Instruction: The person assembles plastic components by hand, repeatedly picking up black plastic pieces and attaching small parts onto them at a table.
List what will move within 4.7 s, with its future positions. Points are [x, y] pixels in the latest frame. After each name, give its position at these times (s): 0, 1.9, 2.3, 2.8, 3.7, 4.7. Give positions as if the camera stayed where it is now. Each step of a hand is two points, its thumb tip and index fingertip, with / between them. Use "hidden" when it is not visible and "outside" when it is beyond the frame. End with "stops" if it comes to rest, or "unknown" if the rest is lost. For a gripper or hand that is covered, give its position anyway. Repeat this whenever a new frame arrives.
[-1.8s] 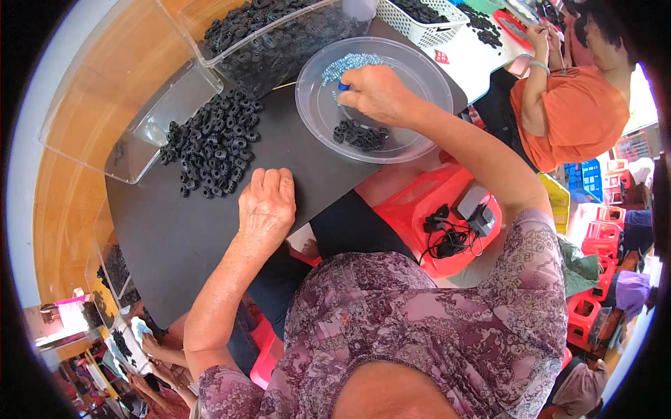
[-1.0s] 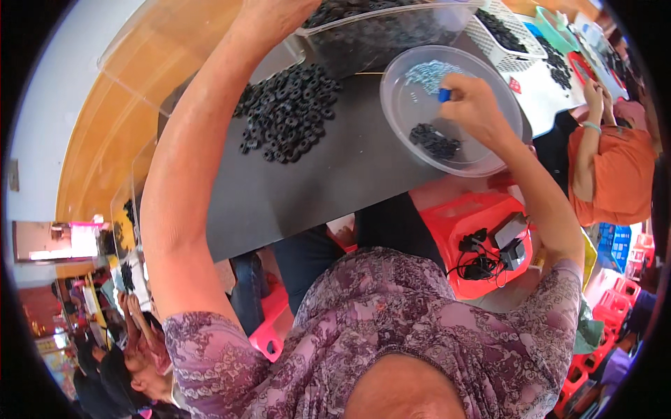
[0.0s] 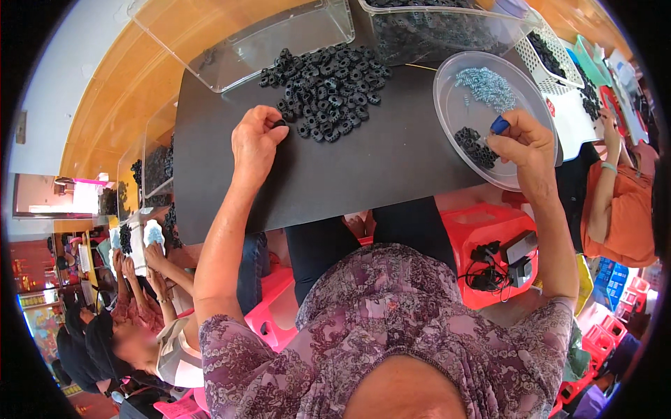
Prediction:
black plastic ring piece: [280, 124] [421, 167] stops
left hand: [283, 130]/[278, 117] [427, 176]/[427, 162] [421, 172]/[419, 159] [420, 174]/[419, 161] [423, 176]/[423, 161] [423, 172]/[425, 159]
right hand: [495, 142]/[498, 135] [443, 184]/[445, 175] [490, 124]/[490, 116] [487, 129]/[488, 123] [477, 130]/[480, 121] [439, 167]/[439, 160]

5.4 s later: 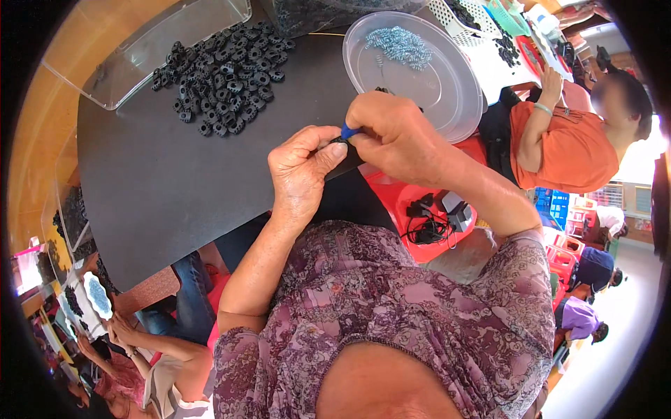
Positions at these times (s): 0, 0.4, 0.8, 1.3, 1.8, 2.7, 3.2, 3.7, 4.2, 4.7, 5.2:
black plastic ring piece: [339, 141] [329, 132] [296, 129] hidden hidden hidden hidden hidden hidden hidden hidden
black plastic ring piece: hidden hidden hidden hidden hidden hidden [187, 115] [186, 114] [293, 124] [327, 129] [336, 142]
small blue metal spring: hidden hidden hidden hidden hidden hidden hidden hidden [364, 104] [340, 135] hidden
small black plastic insert: [342, 128] [338, 126] [308, 129] hidden hidden hidden hidden hidden hidden hidden hidden
left hand: [343, 144]/[340, 129] [336, 134]/[334, 123] [298, 136]/[297, 124] [297, 149]/[295, 142] [293, 146]/[298, 127] outside [184, 127]/[182, 109] [187, 126]/[181, 114] [295, 125]/[297, 108] [321, 126]/[321, 116] [337, 145]/[333, 129]
right hand: [357, 135]/[364, 128] [351, 128]/[354, 120] [387, 107]/[388, 94] [438, 83]/[436, 83] [373, 60]/[386, 57] [419, 72]/[423, 68] [412, 88]/[414, 88] [406, 104]/[409, 103] [375, 113]/[379, 106] [348, 140]/[353, 132] [357, 141]/[362, 135]

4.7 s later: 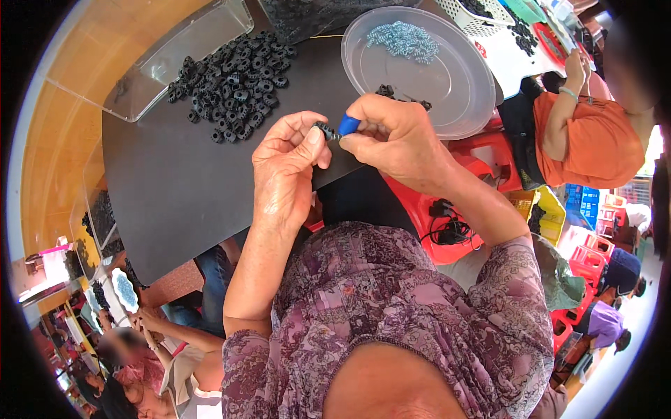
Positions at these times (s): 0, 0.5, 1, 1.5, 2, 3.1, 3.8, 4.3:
black plastic ring piece: [326, 131] [337, 143] [338, 154] [329, 139] [329, 140] [339, 139] [331, 143] [336, 148]
small black plastic insert: hidden hidden hidden hidden hidden [348, 123] [337, 132] [343, 140]
left hand: [319, 128]/[320, 118] [337, 146]/[333, 130] [344, 159]/[342, 141] [330, 141]/[329, 129] [330, 142]/[329, 131] [341, 142]/[339, 129] [333, 145]/[330, 132] [339, 149]/[340, 140]
right hand: [347, 141]/[351, 132] [355, 141]/[360, 135] [351, 153]/[361, 151] [442, 99]/[440, 90] [409, 99]/[407, 90] [356, 128]/[356, 118] [347, 132]/[345, 126] [352, 141]/[354, 135]

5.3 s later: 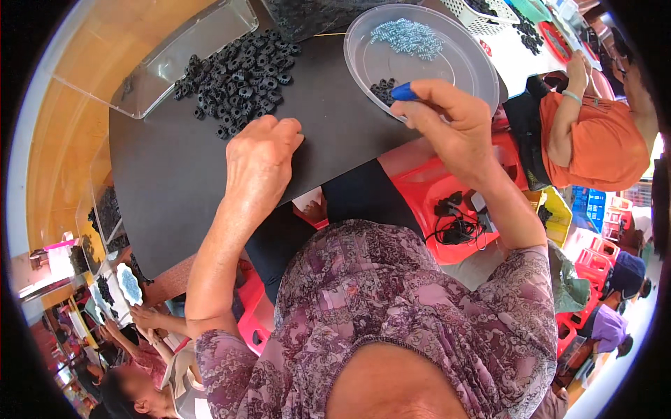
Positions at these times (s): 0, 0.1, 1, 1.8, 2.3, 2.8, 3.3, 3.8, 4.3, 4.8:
small blue metal spring: hidden hidden hidden hidden [400, 79] [410, 78] [413, 71] [417, 79] [421, 88] [414, 97]
left hand: [295, 138]/[294, 128] [295, 148]/[295, 140] [306, 148]/[304, 137] [327, 21]/outside [387, 83]/[397, 71] [404, 64]/[391, 77] [398, 49]/[399, 53] [406, 74]/[407, 66] [247, 127]/[240, 116] [223, 137]/[214, 129]
right hand: [408, 110]/[404, 97] [428, 98]/[418, 84] [409, 58]/[419, 56] [425, 67]/[435, 76] [409, 84]/[416, 90] [419, 82]/[428, 83] [421, 76]/[424, 81] [424, 70]/[423, 75] [433, 85]/[432, 79] [421, 100]/[420, 93]

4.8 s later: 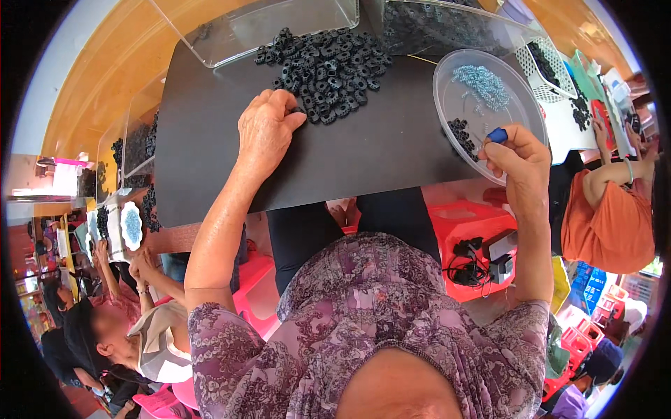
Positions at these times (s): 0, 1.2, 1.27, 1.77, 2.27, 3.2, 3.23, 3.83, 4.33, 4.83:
black plastic ring piece: [297, 111] [414, 164] [413, 163] [413, 166] [422, 165] [413, 146] stops
small blue metal spring: [485, 142] [426, 157] [427, 156] hidden hidden hidden hidden hidden hidden hidden
left hand: [298, 115]/[291, 104] [413, 166]/[413, 153] [415, 167]/[414, 154] [416, 172]/[413, 156] [427, 169]/[426, 154] [416, 151]/[415, 138] stops
right hand: [490, 147]/[490, 141] [432, 163]/[435, 154] [432, 163]/[436, 154] [430, 172]/[440, 166] [444, 184]/[451, 174] [463, 130]/[468, 121] [463, 130]/[468, 121] [474, 122]/[473, 116] [467, 122]/[467, 114] [477, 116]/[478, 115]

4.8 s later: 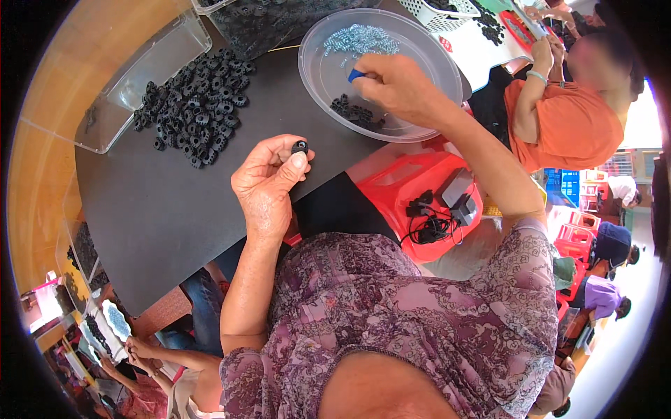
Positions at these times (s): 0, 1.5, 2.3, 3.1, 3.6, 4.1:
black plastic ring piece: [300, 148] [300, 155] [289, 155] [292, 157] [300, 165] [292, 162]
left hand: [304, 153]/[298, 138] [303, 161]/[298, 144] [294, 163]/[290, 144] [297, 162]/[293, 144] [304, 167]/[303, 151] [299, 163]/[295, 148]
right hand: [362, 81]/[364, 78] [311, 145]/[314, 143] [317, 142]/[308, 132] [310, 150]/[310, 141] [323, 157]/[333, 152] [314, 151]/[322, 148]

